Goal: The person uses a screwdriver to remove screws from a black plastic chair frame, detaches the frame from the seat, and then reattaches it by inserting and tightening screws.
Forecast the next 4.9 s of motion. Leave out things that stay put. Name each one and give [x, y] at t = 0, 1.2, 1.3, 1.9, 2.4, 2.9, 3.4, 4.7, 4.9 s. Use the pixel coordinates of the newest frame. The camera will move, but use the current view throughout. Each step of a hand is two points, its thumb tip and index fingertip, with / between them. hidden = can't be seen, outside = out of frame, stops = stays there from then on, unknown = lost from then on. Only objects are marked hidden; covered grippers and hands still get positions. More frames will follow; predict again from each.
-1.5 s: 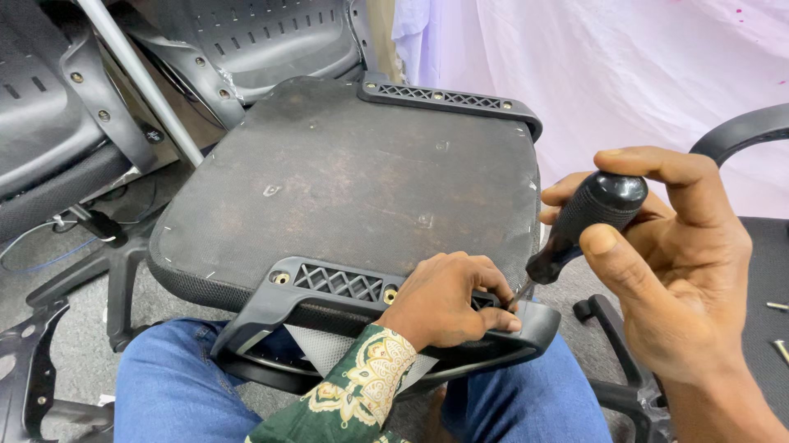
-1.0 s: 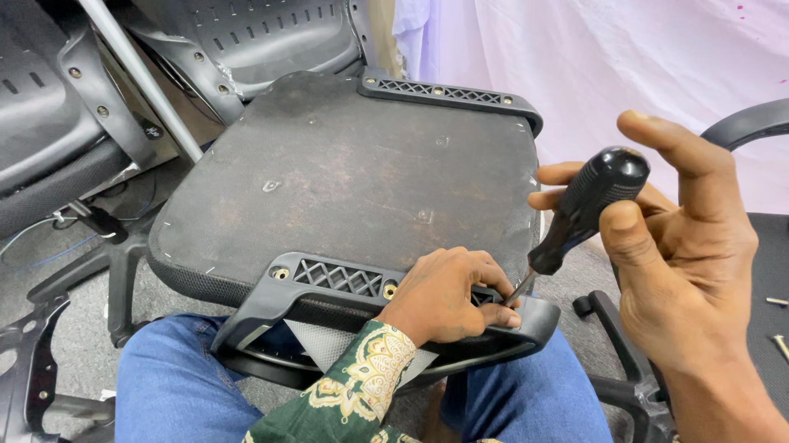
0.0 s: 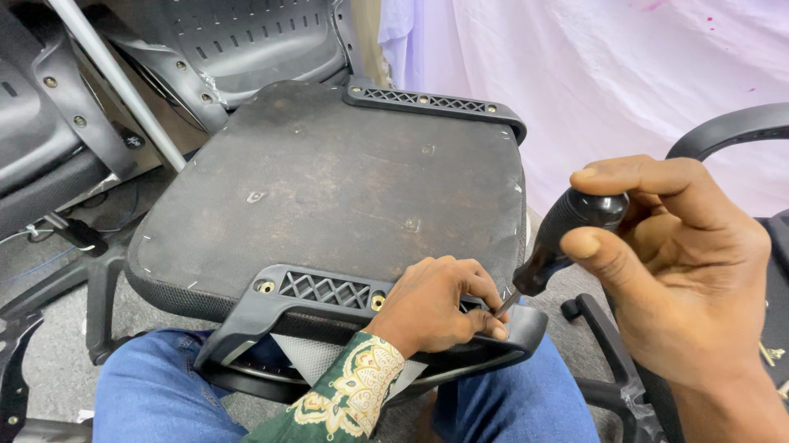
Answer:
black-handled screwdriver: [562, 240] [543, 236] [540, 234] [538, 234] [545, 229] [545, 233] [527, 231] [551, 212] [547, 215]
right hand: [572, 228]/[590, 177] [549, 242]/[560, 183] [543, 233]/[560, 178] [539, 243]/[561, 181] [565, 235]/[573, 171] [568, 235]/[579, 194] [553, 230]/[554, 182] [569, 202]/[581, 145] [591, 213]/[582, 166]

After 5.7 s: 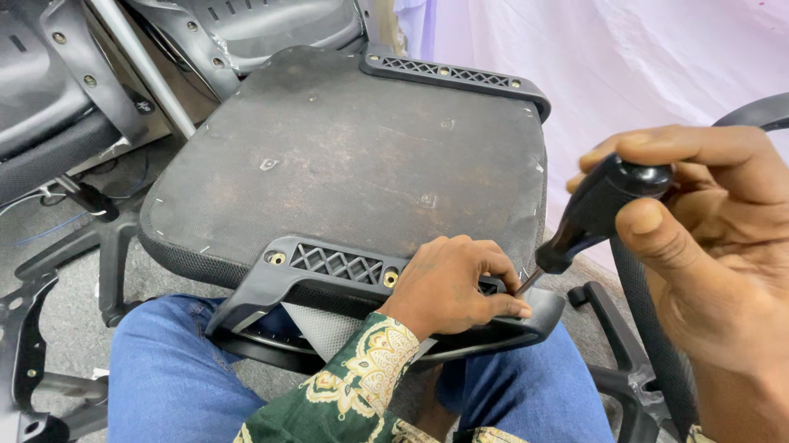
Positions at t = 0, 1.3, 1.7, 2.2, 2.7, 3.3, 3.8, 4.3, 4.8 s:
black-handled screwdriver: [595, 210] [601, 195] [600, 193] [600, 198] [602, 200] [609, 197] [598, 198] stops
right hand: [619, 201]/[628, 139] [649, 174]/[653, 130] [611, 191]/[653, 136] [640, 192]/[657, 135] [615, 189]/[660, 141] [599, 195]/[654, 135] [600, 206]/[640, 133] [618, 193]/[642, 128] [612, 202]/[646, 132]

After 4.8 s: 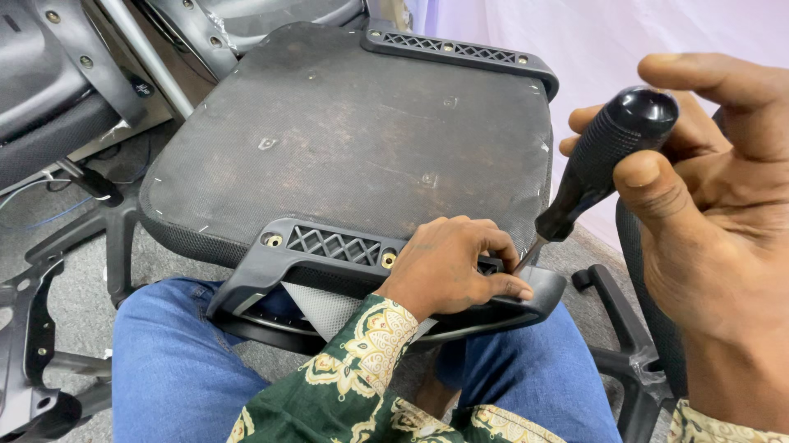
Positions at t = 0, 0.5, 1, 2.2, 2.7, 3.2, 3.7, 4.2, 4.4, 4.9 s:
black-handled screwdriver: [598, 164] [591, 165] [583, 167] [577, 162] [582, 165] [592, 168] [582, 157] [567, 156] [576, 152] [596, 147]
left hand: [533, 300]/[503, 277] [534, 304]/[506, 280] [538, 304]/[505, 278] [525, 293]/[510, 277] [526, 292]/[501, 273] [531, 303]/[506, 279] [527, 293]/[506, 275] [526, 296]/[510, 275] [528, 296]/[511, 275] [528, 297]/[515, 263]
right hand: [616, 170]/[654, 94] [577, 190]/[629, 99] [600, 174]/[614, 94] [568, 171]/[615, 92] [590, 150]/[620, 87] [587, 167]/[639, 111] [572, 168]/[625, 101] [566, 167]/[604, 90] [572, 151]/[612, 87] [597, 161]/[645, 73]

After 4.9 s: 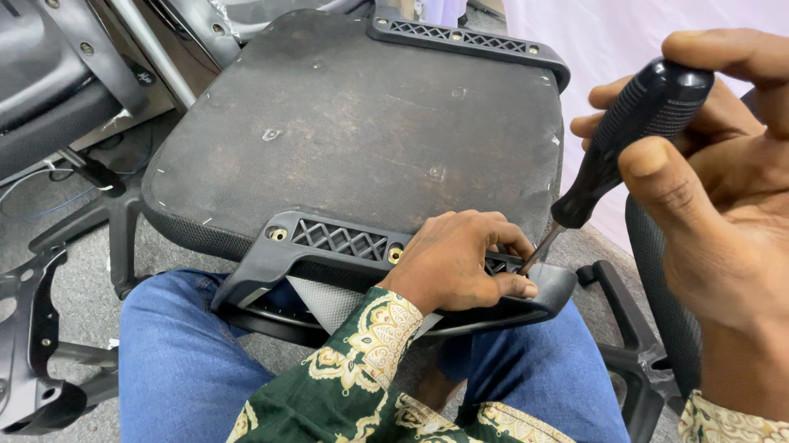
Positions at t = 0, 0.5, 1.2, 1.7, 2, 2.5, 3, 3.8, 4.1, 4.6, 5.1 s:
black-handled screwdriver: [621, 145] [627, 152] [637, 161] [631, 164] [628, 167] [631, 151] [628, 152] [632, 139] [630, 148] [630, 143] [620, 149]
left hand: [537, 296]/[524, 261] [534, 299]/[523, 272] [545, 290]/[520, 271] [546, 286]/[517, 268] [544, 284]/[518, 267] [540, 281]/[518, 264] [538, 279]/[516, 259] [532, 289]/[520, 261] stops
right hand: [622, 160]/[678, 67] [672, 153]/[687, 84] [733, 142]/[682, 118] [695, 154]/[688, 103] [717, 164]/[681, 111] [680, 152]/[685, 98] [681, 170]/[684, 109] [669, 142]/[697, 78] [646, 144]/[697, 88] [644, 165]/[701, 95] [639, 154]/[685, 88]

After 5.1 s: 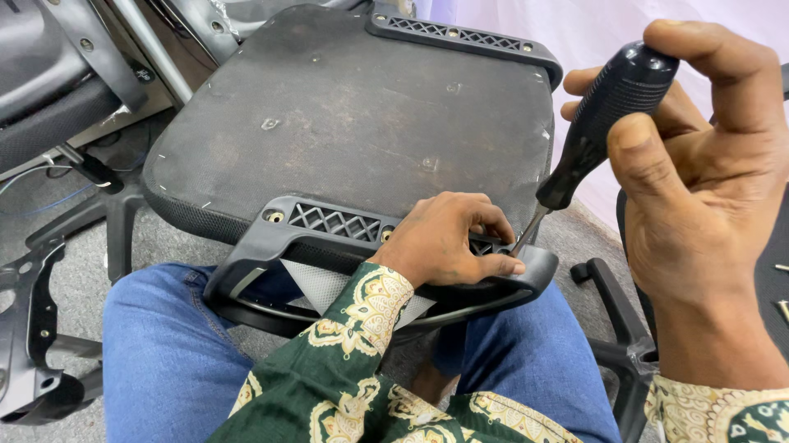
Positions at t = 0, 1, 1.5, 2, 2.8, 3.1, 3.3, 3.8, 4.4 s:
black-handled screwdriver: [598, 128] [596, 162] [600, 159] [639, 159] [637, 153] [648, 149] [647, 159] [636, 162] [631, 180]
right hand: [615, 131]/[657, 68] [547, 177]/[647, 99] [613, 157]/[661, 72] [659, 145]/[718, 85] [608, 155]/[716, 69] [619, 154]/[727, 57] [625, 148]/[721, 61] [618, 147]/[707, 66] [614, 164]/[699, 88]

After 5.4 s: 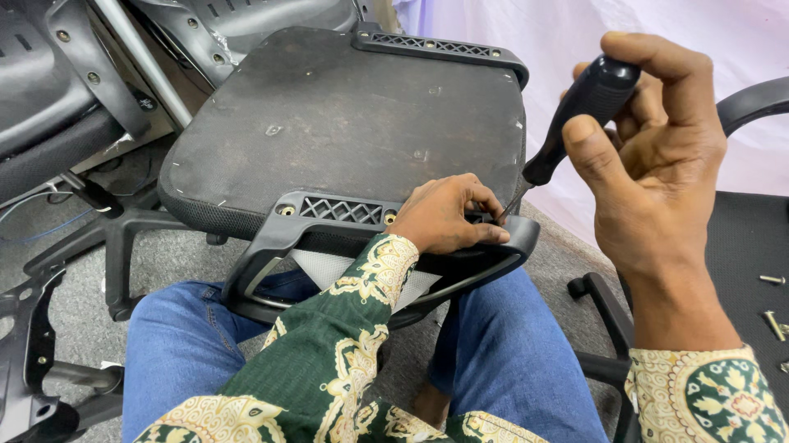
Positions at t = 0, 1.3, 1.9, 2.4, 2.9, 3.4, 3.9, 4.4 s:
right hand: [561, 116]/[608, 53] [572, 120]/[614, 49] [585, 108]/[613, 56] [551, 122]/[610, 62] [559, 115]/[606, 61] [594, 103]/[633, 41] [570, 106]/[623, 51] [560, 124]/[621, 72]

